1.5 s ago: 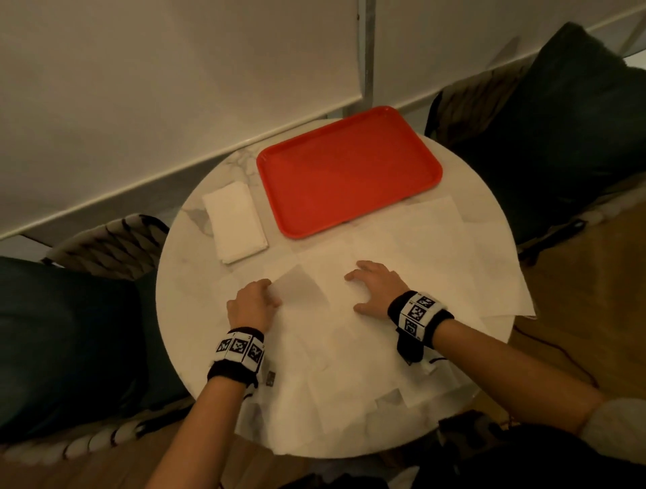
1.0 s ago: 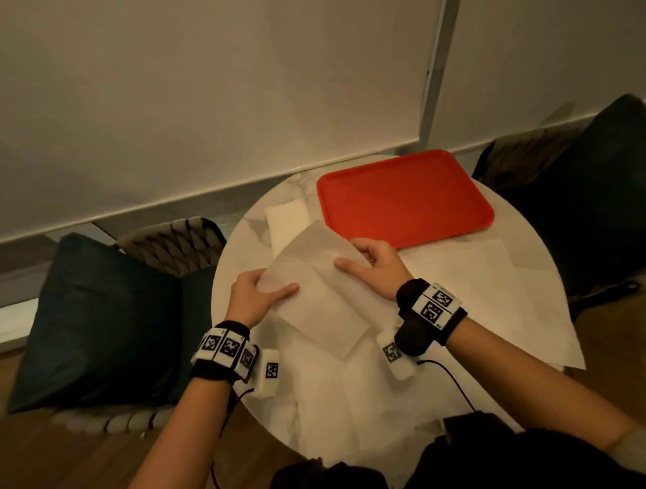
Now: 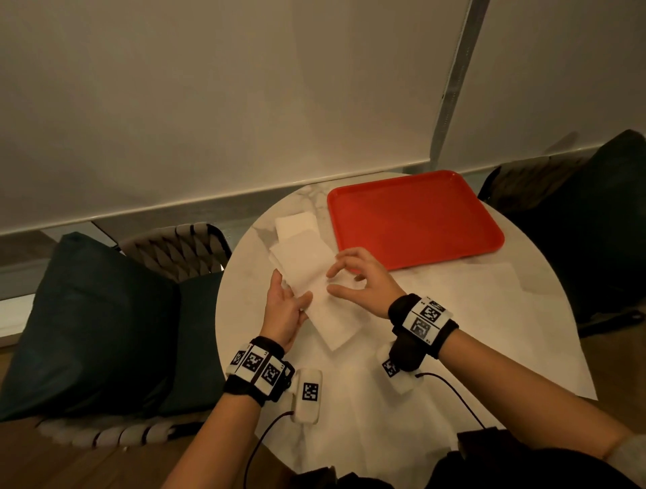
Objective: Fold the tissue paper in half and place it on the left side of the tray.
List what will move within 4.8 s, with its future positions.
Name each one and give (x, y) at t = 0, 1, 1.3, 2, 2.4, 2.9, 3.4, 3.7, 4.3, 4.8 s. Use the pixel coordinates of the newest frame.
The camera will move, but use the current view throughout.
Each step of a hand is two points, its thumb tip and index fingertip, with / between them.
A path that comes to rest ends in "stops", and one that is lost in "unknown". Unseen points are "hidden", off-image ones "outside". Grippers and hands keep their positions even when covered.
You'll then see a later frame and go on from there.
white tissue paper: (316, 287) (300, 241) stops
white tissue paper: hidden hidden hidden (395, 377) (395, 377) (376, 328) (383, 305) (386, 286) (331, 251) (318, 270)
left hand: (312, 296)/(301, 264) (290, 247)/(285, 226) (289, 248)/(284, 231) (374, 363)/(360, 317) (363, 356)/(356, 326) (380, 340)/(378, 313) (330, 319)/(319, 301) (351, 281)/(315, 254) (356, 253)/(356, 270) (298, 270)/(281, 241)
right hand: (328, 290)/(328, 276) (314, 249)/(309, 225) (313, 250)/(312, 228) (412, 326)/(407, 305) (417, 348)/(412, 316) (385, 297)/(376, 309) (400, 285)/(382, 278) (425, 250)/(408, 245) (340, 274)/(337, 237) (345, 255)/(337, 238)

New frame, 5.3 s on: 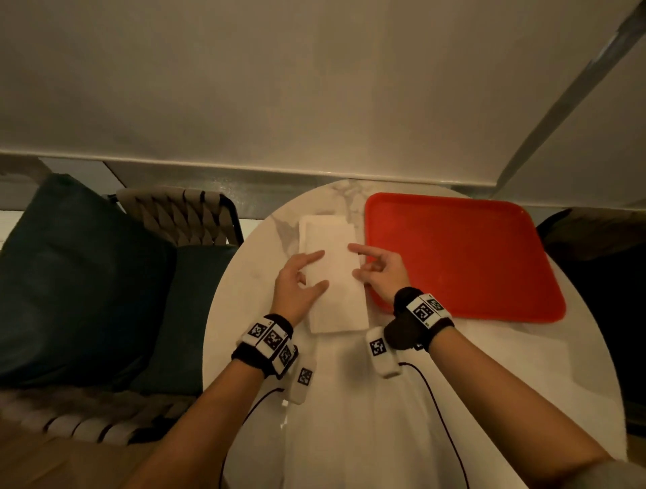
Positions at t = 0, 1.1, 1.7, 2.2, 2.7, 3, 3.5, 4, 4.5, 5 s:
white tissue paper: (335, 282) (328, 258) (328, 258) (328, 258) (328, 258) hidden hidden hidden hidden hidden
white tissue paper: hidden hidden (413, 443) (433, 442) (432, 372) (405, 345) (359, 311) (334, 301) (325, 260) (324, 257)
left hand: (328, 283)/(325, 253) (347, 318)/(343, 281) (407, 413)/(389, 358) (418, 438)/(433, 406) (419, 393)/(415, 364) (380, 353)/(377, 310) (329, 309)/(291, 250) (318, 284)/(313, 264) (316, 260)/(315, 231) (311, 265)/(310, 234)
right hand: (358, 275)/(352, 250) (400, 306)/(396, 291) (443, 449)/(437, 408) (452, 437)/(446, 406) (466, 367)/(468, 327) (450, 324)/(467, 334) (403, 317)/(396, 300) (346, 291)/(343, 257) (347, 253)/(341, 238) (341, 261)/(340, 239)

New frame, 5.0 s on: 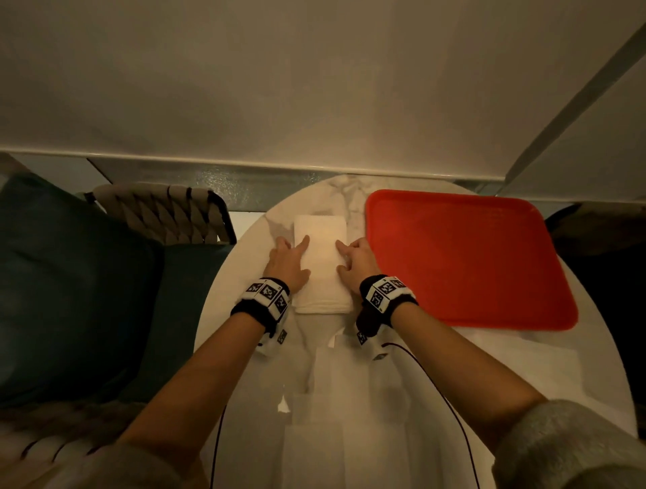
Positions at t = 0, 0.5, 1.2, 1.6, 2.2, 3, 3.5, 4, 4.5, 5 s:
white tissue paper: outside outside outside outside (611, 487) (451, 466) (385, 432) (367, 426) (336, 336) (323, 260)
left hand: (308, 271)/(306, 237) (343, 344)/(350, 315) outside/(465, 420) outside/(465, 436) outside/(461, 432) (407, 428)/(409, 381) (327, 398)/(339, 409) (349, 372)/(370, 378) (324, 324)/(303, 271) (317, 264)/(305, 244)
right hand: (340, 267)/(339, 242) (409, 327)/(408, 301) outside/(519, 459) outside/(521, 460) outside/(546, 488) (509, 463)/(520, 454) (434, 393)/(438, 396) (346, 421)/(343, 391) (356, 333)/(349, 309) (341, 260)/(334, 238)

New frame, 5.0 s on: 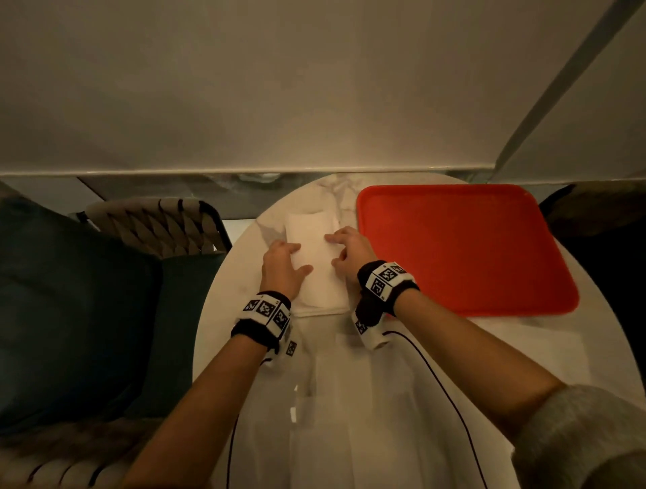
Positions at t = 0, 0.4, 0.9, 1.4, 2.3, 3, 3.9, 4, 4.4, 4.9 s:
white tissue paper: hidden hidden hidden outside (397, 485) (425, 376) (336, 339) (327, 317) (317, 262) (315, 261)
left hand: (311, 266)/(298, 247) (315, 274)/(299, 252) (409, 421)/(398, 387) (390, 487)/(363, 406) (369, 423)/(335, 405) (382, 370)/(378, 358) (327, 340)/(317, 304) (323, 323)/(322, 300) (308, 270)/(298, 242) (304, 291)/(305, 258)
right hand: (335, 260)/(327, 239) (344, 268)/(341, 243) (454, 383)/(448, 365) (470, 472)/(465, 425) (414, 460)/(414, 435) (443, 333)/(441, 314) (357, 336)/(347, 314) (348, 317)/(339, 294) (333, 266)/(328, 240) (354, 279)/(351, 251)

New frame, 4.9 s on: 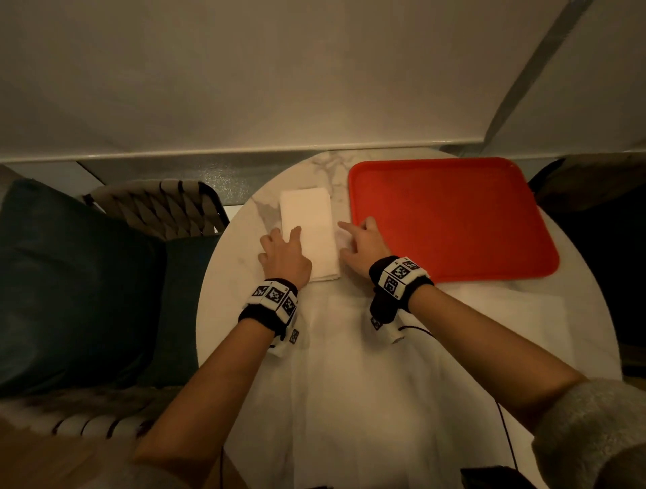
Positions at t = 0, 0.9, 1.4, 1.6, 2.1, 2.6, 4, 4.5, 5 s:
white tissue paper: hidden (475, 462) (496, 458) (515, 436) (487, 379) (384, 346) (307, 235) stops
left hand: (296, 259)/(297, 228) (461, 428)/(438, 371) (496, 426)/(481, 421) (495, 392)/(482, 385) (468, 370)/(475, 370) (370, 356)/(375, 323) (308, 257)/(298, 247) (397, 371)/(378, 331) (432, 459)/(398, 356)
right hand: (344, 248)/(341, 222) (483, 421)/(482, 379) (512, 419)/(542, 366) (535, 413)/(570, 355) (501, 359)/(511, 343) (395, 351)/(389, 326) (352, 258)/(346, 238) (428, 360)/(424, 338) (433, 382)/(430, 351)

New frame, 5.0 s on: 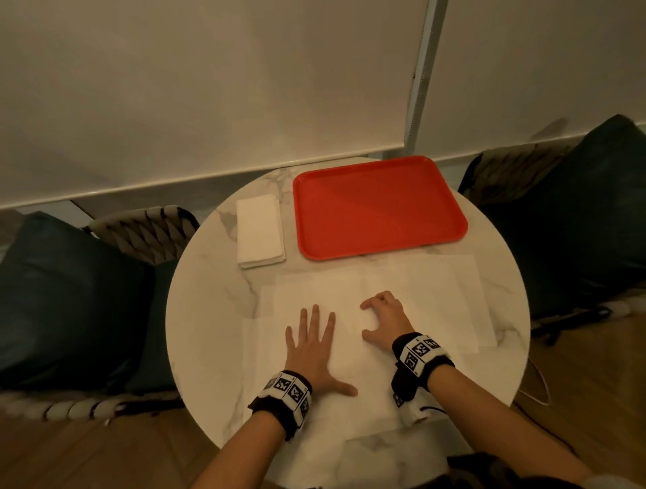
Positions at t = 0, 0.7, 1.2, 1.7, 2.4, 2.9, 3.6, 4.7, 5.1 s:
white tissue paper: (351, 361) (352, 344) (353, 333) (359, 301) (388, 278) (373, 280) (340, 262) (335, 293) (327, 289)
left hand: (359, 390)/(330, 312) (331, 346)/(339, 324) (317, 328)/(319, 350) (364, 354)/(360, 314) (360, 283)/(354, 281) (348, 286)/(328, 260) (316, 273)/(301, 251) (310, 286)/(315, 240) (307, 277)/(283, 216)
right hand: (363, 332)/(362, 309) (364, 331)/(362, 311) (363, 336)/(361, 312) (361, 302)/(358, 293) (412, 270)/(409, 252) (391, 264)/(395, 237) (370, 253)/(374, 249) (374, 232)/(385, 185) (361, 266)/(350, 246)

